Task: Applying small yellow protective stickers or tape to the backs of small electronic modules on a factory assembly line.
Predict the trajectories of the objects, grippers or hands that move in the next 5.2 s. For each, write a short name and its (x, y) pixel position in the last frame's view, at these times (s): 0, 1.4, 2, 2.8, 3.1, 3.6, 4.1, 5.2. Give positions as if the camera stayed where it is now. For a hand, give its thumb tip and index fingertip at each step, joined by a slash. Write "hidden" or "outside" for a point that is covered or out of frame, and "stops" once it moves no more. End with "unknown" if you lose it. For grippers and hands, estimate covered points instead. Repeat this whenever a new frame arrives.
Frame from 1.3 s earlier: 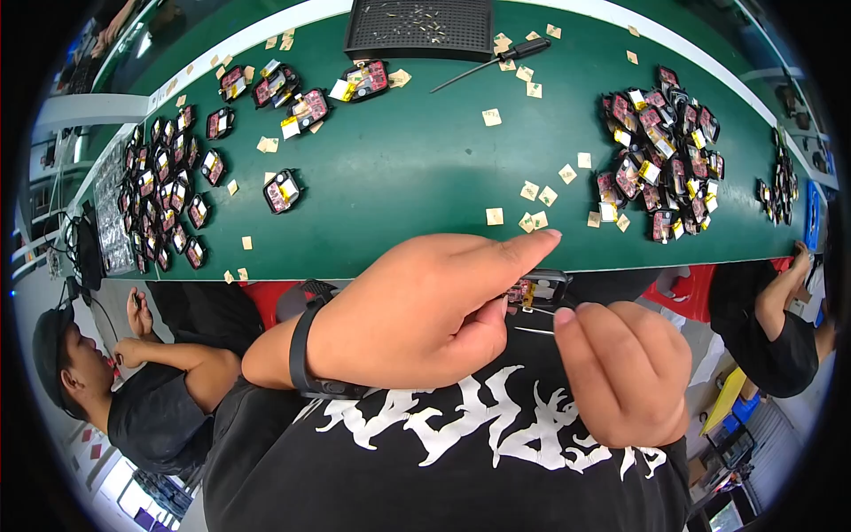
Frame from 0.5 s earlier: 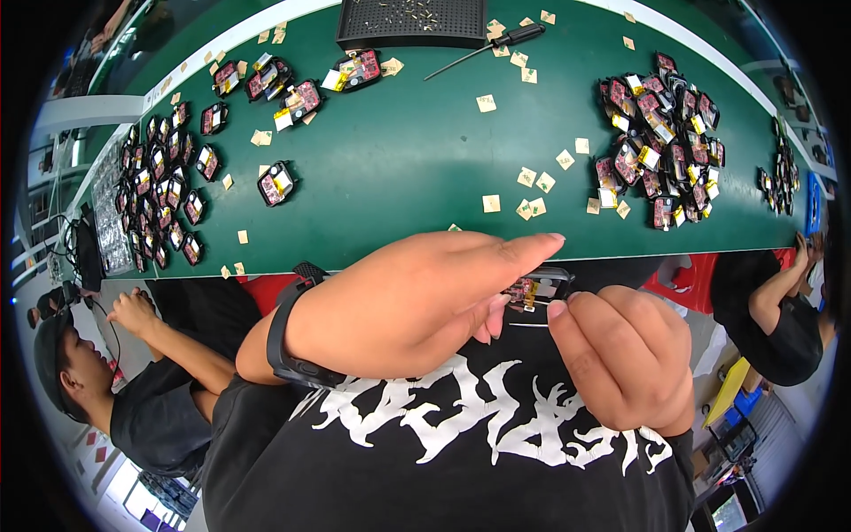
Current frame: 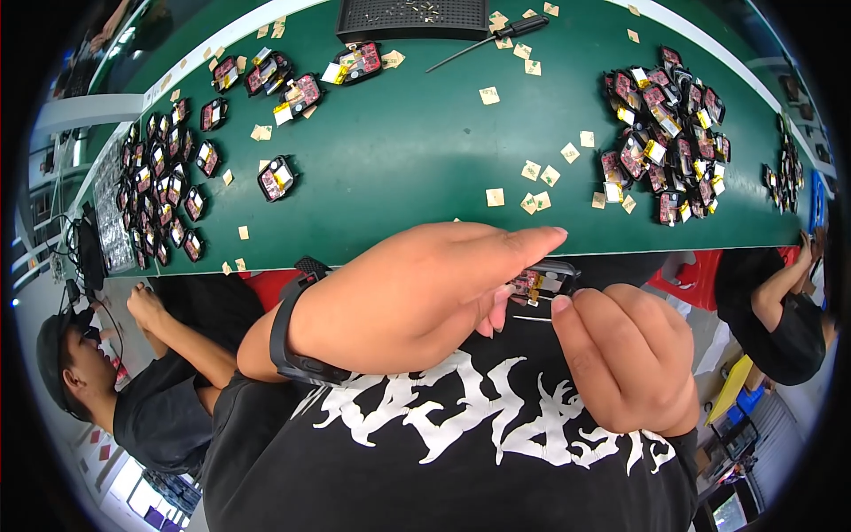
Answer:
metal tweezers: (540, 310) (552, 306) (529, 300) (632, 232) (648, 189) (638, 200) (538, 279) (572, 230)
black electronic module: (543, 281) (526, 257) (523, 261) (423, 212) (252, 167) (173, 200) hidden hidden
black electronic module: (632, 156) (632, 156) (632, 156) (632, 156) (644, 169) (641, 169) (531, 178) (542, 206)
left hand: (481, 287)/(569, 236) (504, 270)/(533, 245) (473, 271)/(534, 228) (418, 229)/(431, 205) (259, 177)/(248, 166) (178, 193)/(170, 198) (475, 188)/(505, 155) (515, 225)/(546, 180)
right hand: (576, 322)/(575, 307) (587, 324)/(584, 298) (562, 310)/(562, 283) (624, 231)/(638, 203) (646, 191)/(648, 166) (639, 182)/(642, 171) (549, 235)/(544, 211) (576, 244)/(587, 233)

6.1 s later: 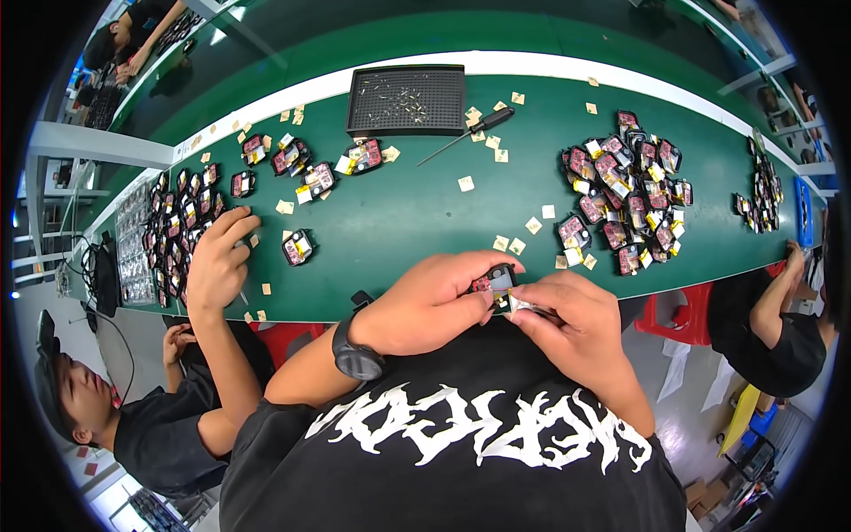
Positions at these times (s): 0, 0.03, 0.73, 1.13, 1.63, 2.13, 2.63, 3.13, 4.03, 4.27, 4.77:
metal tweezers: (535, 309) (535, 309) (525, 275) hidden hidden hidden (562, 259) (579, 257) (563, 285) (538, 276) (538, 277)
black electronic module: (495, 285) (496, 285) (513, 277) (485, 285) (462, 267) (488, 259) (472, 253) (250, 236) hidden hidden hidden
black electronic module: (573, 233) (573, 233) (573, 233) (573, 233) (573, 233) (573, 233) (566, 233) (574, 239) (500, 264) stops
left hand: (486, 299)/(518, 269) (487, 299)/(518, 270) (501, 295)/(523, 264) (472, 300)/(498, 264) (467, 277)/(479, 247) (474, 284)/(500, 225) (456, 272)/(475, 219) (249, 238)/(244, 238) (494, 281)/(513, 242) (489, 279)/(503, 244) (493, 273)/(507, 242)
right hand: (516, 315)/(521, 290) (517, 311)/(522, 289) (517, 292)/(520, 288) (490, 288)/(506, 281) (479, 276)/(485, 279) (551, 274)/(551, 269) (561, 262)/(571, 234) (587, 260)/(586, 237) (554, 295)/(559, 299) (538, 285)/(548, 316) (532, 293)/(538, 292)

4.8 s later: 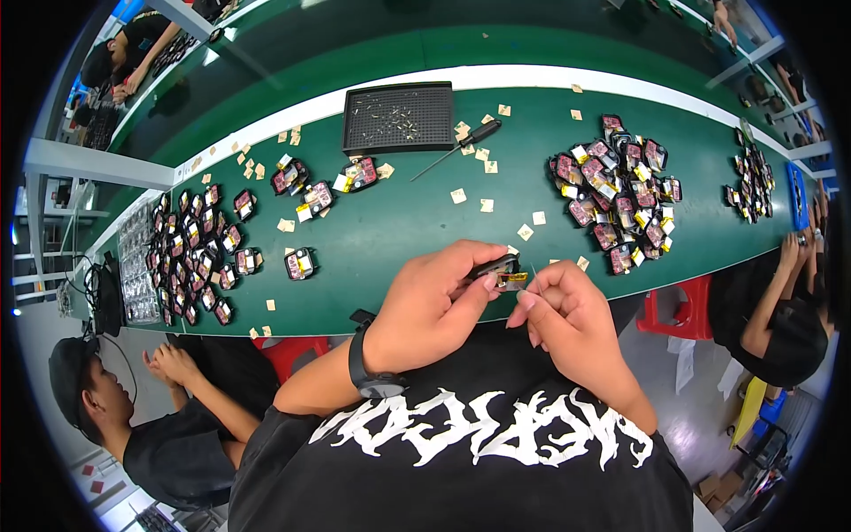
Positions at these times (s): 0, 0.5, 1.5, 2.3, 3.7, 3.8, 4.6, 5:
metal tweezers: (532, 281) (521, 286) (543, 300) (553, 282) (526, 299) (537, 279) (589, 196) (577, 234)
black electronic module: (496, 273) (488, 280) (490, 278) (496, 294) (425, 265) (407, 260) (218, 248) hidden
black electronic module: hidden hidden hidden hidden hidden hidden (577, 172) (572, 216)
left hand: (488, 279)/(499, 249) (479, 279)/(497, 263) (491, 281)/(503, 267) (494, 309)/(513, 287) (424, 282)/(435, 250) (407, 274)/(415, 242) (225, 248)/(209, 237) unknown
right hand: (527, 297)/(532, 295) (515, 302)/(526, 297) (515, 296)/(519, 282) (506, 297)/(523, 288) (526, 279)/(524, 260) (542, 259)/(543, 238) (595, 196)/(591, 179) (570, 226)/(570, 212)

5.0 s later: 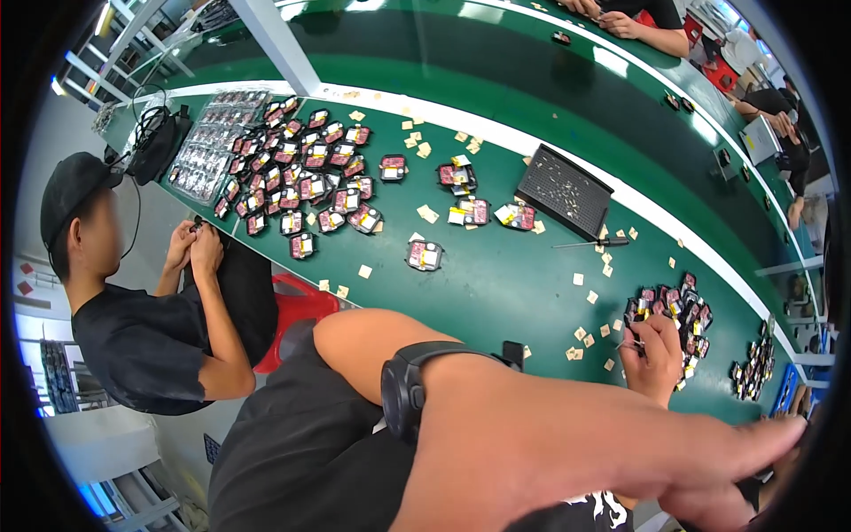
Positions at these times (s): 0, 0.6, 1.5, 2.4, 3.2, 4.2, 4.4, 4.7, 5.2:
metal tweezers: (633, 344) (611, 385) hidden (602, 403) (631, 360) (601, 363) (607, 359) (612, 361) hidden
black electronic module: (636, 330) (622, 342) (575, 317) (593, 332) (583, 346) (589, 353) (591, 351) (593, 355) (592, 363)
left hand: (727, 529)/(715, 397) (624, 325)/(634, 292) (577, 327)/(584, 311) (583, 340)/(603, 311) (584, 346)/(596, 330) (588, 355)/(595, 343) (585, 357)/(595, 344) (585, 363)/(599, 347) (584, 370)/(603, 349)
right hand: (629, 336)/(638, 327) (616, 363)/(627, 355) (623, 352)/(607, 385) (603, 364)/(608, 367) (612, 363)/(626, 341) (595, 366)/(599, 366) (597, 366)/(599, 362) (598, 367)/(602, 361) (603, 364)/(607, 360)

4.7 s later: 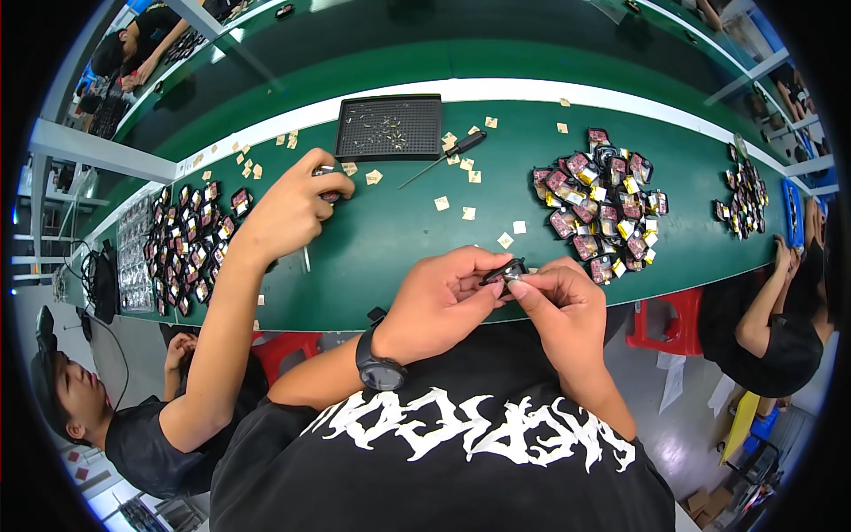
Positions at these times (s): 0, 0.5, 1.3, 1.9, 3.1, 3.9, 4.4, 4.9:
metal tweezers: (532, 273) hidden hidden hidden hidden (501, 295) (505, 279) (512, 278)
black electronic module: (504, 275) (503, 285) (505, 303) (278, 221) hidden hidden hidden hidden
black electronic module: hidden hidden hidden (572, 189) (449, 249) (468, 251) (473, 250) (479, 253)
left hand: (495, 288)/(508, 264) (495, 296)/(510, 264) (471, 317)/(522, 276) (275, 227)/(269, 224) (451, 264)/(461, 228) (461, 265)/(474, 225) (462, 265)/(474, 222) (470, 268)/(478, 224)
right hand: (516, 285)/(521, 277) (515, 281)/(523, 274) (516, 308)/(529, 297) (575, 217)/(576, 190) (512, 295)/(487, 290) (515, 279)/(499, 308) (500, 286)/(506, 296) (499, 288)/(515, 292)

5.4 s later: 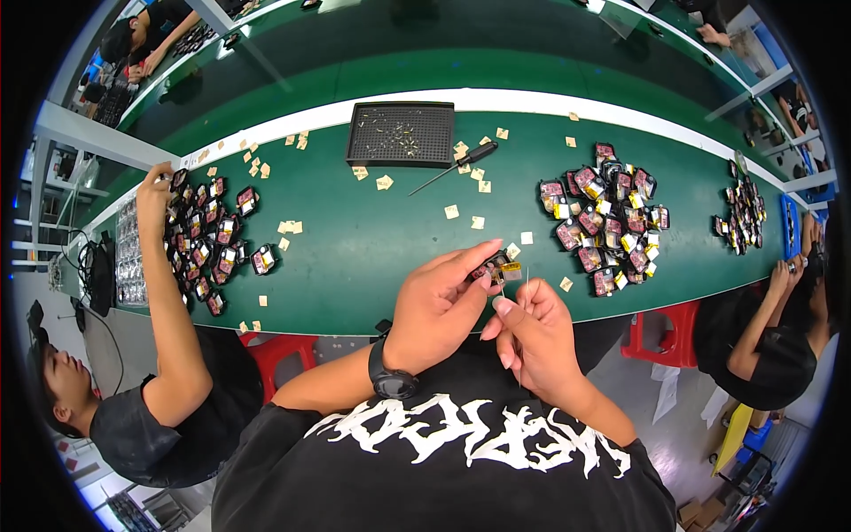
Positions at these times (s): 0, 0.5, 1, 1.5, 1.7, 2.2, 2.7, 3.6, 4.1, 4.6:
metal tweezers: (519, 285) (519, 288) (518, 294) (515, 299) (517, 300) (515, 303) (549, 304) (534, 297) (536, 293) (525, 294)
black electronic module: (492, 269) (488, 276) (487, 282) (484, 290) (487, 289) (488, 294) (486, 294) (492, 286) (488, 298) (476, 297)
left hand: (482, 283)/(496, 242) (482, 283)/(497, 250) (480, 288)/(493, 255) (475, 294)/(496, 264) (476, 293)/(495, 266) (477, 298)/(502, 271) (485, 297)/(503, 270) (488, 297)/(504, 269) (486, 307)/(504, 277) (478, 282)/(493, 277)
right hand: (503, 299)/(520, 308) (503, 303)/(522, 309) (504, 306)/(524, 313) (503, 311)/(525, 318) (504, 314)/(527, 319) (503, 315)/(525, 320) (520, 313)/(538, 288) (504, 299)/(506, 290) (498, 302)/(509, 286) (492, 309)/(495, 287)

